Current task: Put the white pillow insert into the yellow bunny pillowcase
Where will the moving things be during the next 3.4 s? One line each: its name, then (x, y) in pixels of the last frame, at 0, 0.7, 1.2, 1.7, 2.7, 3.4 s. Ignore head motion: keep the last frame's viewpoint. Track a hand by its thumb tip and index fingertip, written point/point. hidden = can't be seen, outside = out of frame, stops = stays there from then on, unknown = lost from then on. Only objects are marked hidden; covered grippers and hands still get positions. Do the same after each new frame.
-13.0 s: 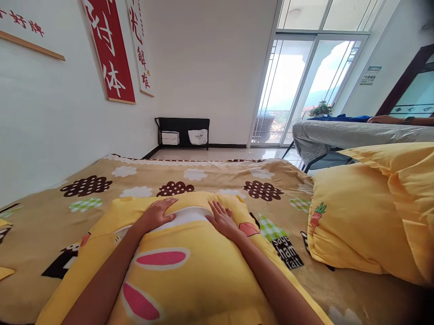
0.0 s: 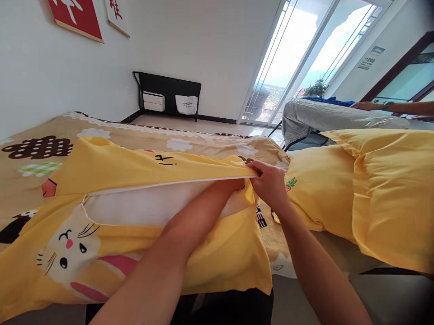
yellow bunny pillowcase: (146, 217) (148, 224) (158, 214) (162, 215) (150, 204) (146, 204)
white pillow insert: hidden (142, 202) (142, 202) (157, 197) (155, 169) (159, 167)
right hand: (251, 176)/(243, 171) (256, 159)/(250, 165) (243, 154)/(244, 156) (250, 146)/(247, 150) (236, 162)/(237, 167) (233, 165)/(233, 170)

